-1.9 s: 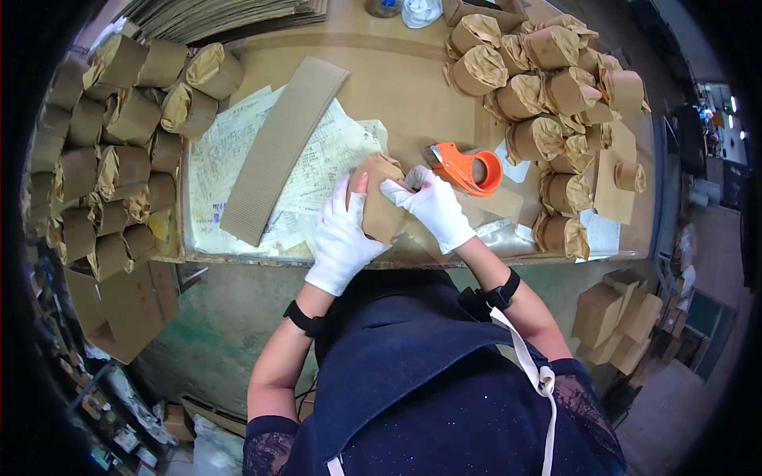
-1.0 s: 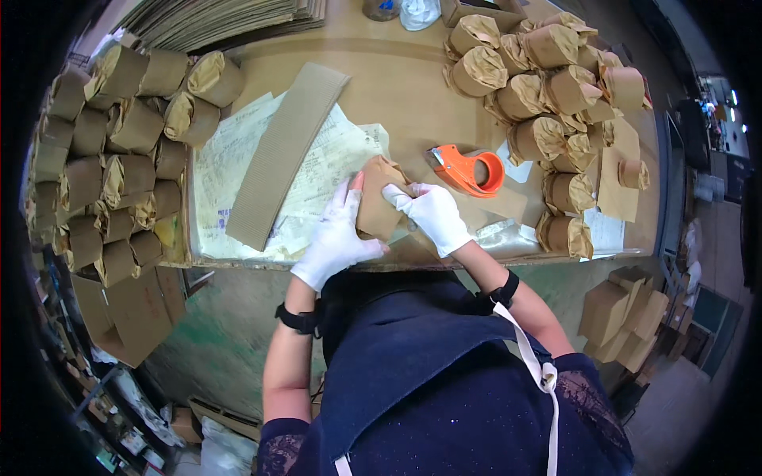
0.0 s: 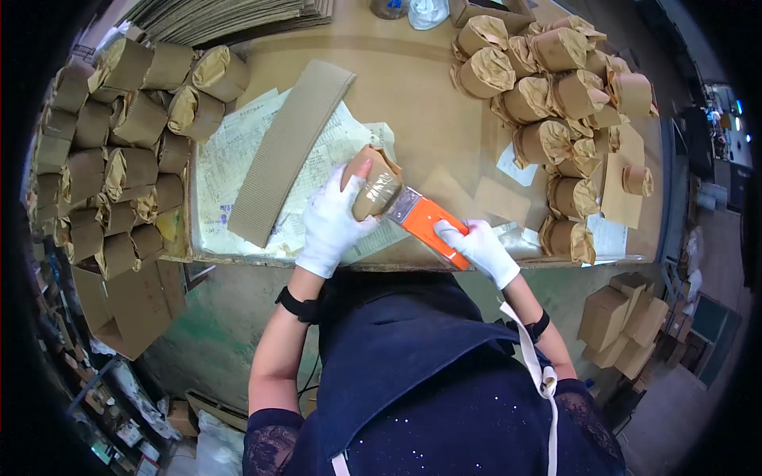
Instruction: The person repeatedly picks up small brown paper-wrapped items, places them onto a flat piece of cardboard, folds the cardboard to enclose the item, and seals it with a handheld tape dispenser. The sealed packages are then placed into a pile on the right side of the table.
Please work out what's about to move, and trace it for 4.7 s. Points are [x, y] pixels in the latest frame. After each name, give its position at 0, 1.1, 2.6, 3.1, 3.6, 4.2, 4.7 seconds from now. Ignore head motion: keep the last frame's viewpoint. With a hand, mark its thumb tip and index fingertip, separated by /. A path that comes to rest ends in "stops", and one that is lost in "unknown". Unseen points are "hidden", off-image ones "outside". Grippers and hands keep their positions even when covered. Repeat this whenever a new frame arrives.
orange tape dispenser: [429, 226] [481, 180] [481, 180] [481, 180] [481, 180] [476, 208] [430, 226]
paper-wrapped item in cardboard sleeve: [373, 183] [217, 174] [188, 159] stops
brown paper-wrapped item: [569, 239] [567, 239] [374, 194] [370, 189] [389, 191] [397, 191] [384, 174]
corrugated cardboard strip: [286, 151] [286, 151] [365, 147] [358, 159] [389, 191] [397, 193] [380, 176]
left hand: [374, 219]/[367, 163] [222, 178]/[182, 142] [368, 210]/[370, 188] [366, 174]/[361, 149] [390, 219]/[370, 164] [401, 225]/[380, 165] [376, 208]/[372, 147]
right hand: [433, 223]/[443, 241] [570, 234]/[590, 225] [394, 179]/[411, 149] [370, 161]/[385, 143] [400, 187]/[413, 185] [481, 208]/[470, 218] [434, 224]/[445, 241]

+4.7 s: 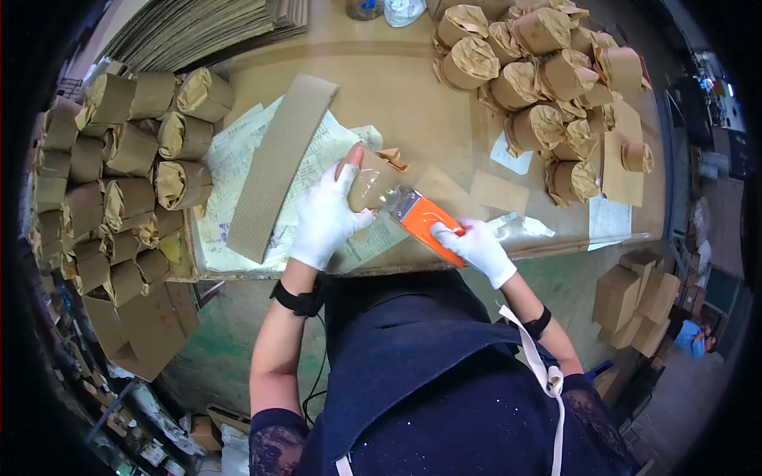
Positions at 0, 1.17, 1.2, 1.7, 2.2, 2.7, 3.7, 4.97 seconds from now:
orange tape dispenser: [426, 225] [462, 177] [462, 177] [462, 177] [462, 177] [462, 177] [462, 177] [430, 232]
brown paper-wrapped item: [371, 178] [181, 233] stops
brown paper-wrapped item: [571, 180] [569, 172] [570, 172] [576, 189] [412, 212] [362, 187] [372, 203] [355, 226]
corrugated cardboard strip: [370, 181] [191, 232] [192, 231] stops
corrugated cardboard strip: [279, 165] [279, 165] [279, 165] [285, 153] [361, 200] [350, 147] [367, 205] [348, 231]
left hand: [370, 213]/[359, 152] [197, 237]/[160, 222] [194, 233]/[161, 217] [262, 234]/[244, 192] [368, 275]/[381, 257] [344, 180]/[327, 153] [373, 230]/[350, 181] [369, 249]/[347, 212]
right hand: [429, 224]/[443, 239] [572, 166]/[595, 158] [572, 167]/[595, 158] [585, 180]/[595, 179] [420, 197]/[424, 178] [362, 138]/[379, 136] [399, 196]/[430, 188] [432, 223]/[454, 232]

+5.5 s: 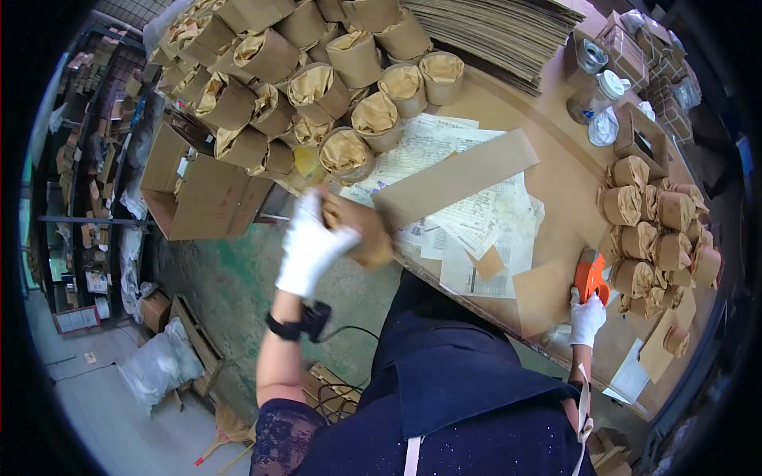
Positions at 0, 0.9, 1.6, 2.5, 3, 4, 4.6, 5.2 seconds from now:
orange tape dispenser: [591, 277] [593, 284] [593, 284] [593, 284] [593, 284] [531, 283] [586, 266] [591, 259]
brown paper-wrapped item: [355, 228] [296, 169] stops
brown paper-wrapped item: [707, 265] [704, 263] [526, 256] [509, 239] [514, 247] [514, 233] [485, 261] [447, 59]
corrugated cardboard strip: [355, 228] [309, 177] stops
corrugated cardboard strip: [455, 178] [472, 176] [503, 215] [506, 210] [511, 247] [510, 234] [476, 259] [448, 70]
left hand: [353, 228]/[325, 189] [406, 227]/[413, 182] [459, 308]/[485, 300] [501, 232]/[509, 209] [506, 274]/[514, 223] [499, 253]/[515, 203] [474, 284]/[498, 237] [447, 59]/[443, 24]
right hand: [575, 291]/[590, 298] [714, 247]/[716, 247] [556, 244]/[549, 235] [514, 215]/[530, 202] [529, 248]/[531, 259] [536, 287]/[529, 305] [573, 276]/[584, 285] [595, 272]/[598, 272]

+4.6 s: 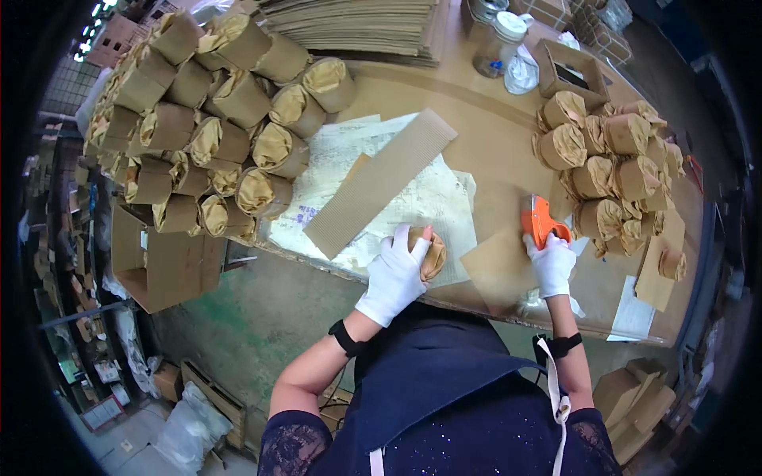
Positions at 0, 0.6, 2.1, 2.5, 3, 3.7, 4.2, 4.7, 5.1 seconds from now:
orange tape dispenser: [543, 223] [542, 216] [543, 220] [543, 220] [543, 220] [526, 240] [492, 267] [520, 232] [527, 227]
brown paper-wrapped item: [424, 252] [325, 66] [317, 63] stops
brown paper-wrapped item: [637, 177] [637, 177] [451, 234] [447, 218] [453, 229] [464, 235] [450, 217] [419, 261] [326, 158]
corrugated cardboard strip: [416, 252] [332, 76] [323, 73] stops
corrugated cardboard strip: [381, 182] [381, 182] [449, 186] [442, 190] [452, 229] [463, 236] [447, 219] [412, 256] [335, 163]
left hand: [421, 277]/[427, 225] [327, 66]/[312, 34] [438, 250]/[446, 235] [442, 200]/[441, 183] [451, 240]/[441, 199] [461, 268]/[463, 211] [445, 247]/[445, 189] [417, 285]/[428, 243] [336, 178]/[302, 125]
right hand: [531, 237]/[547, 242] [552, 227]/[555, 227] [462, 228]/[467, 208] [454, 188]/[454, 182] [461, 213]/[481, 219] [528, 246]/[529, 254] [495, 269]/[494, 282] [504, 249]/[524, 261] [606, 200]/[625, 196]

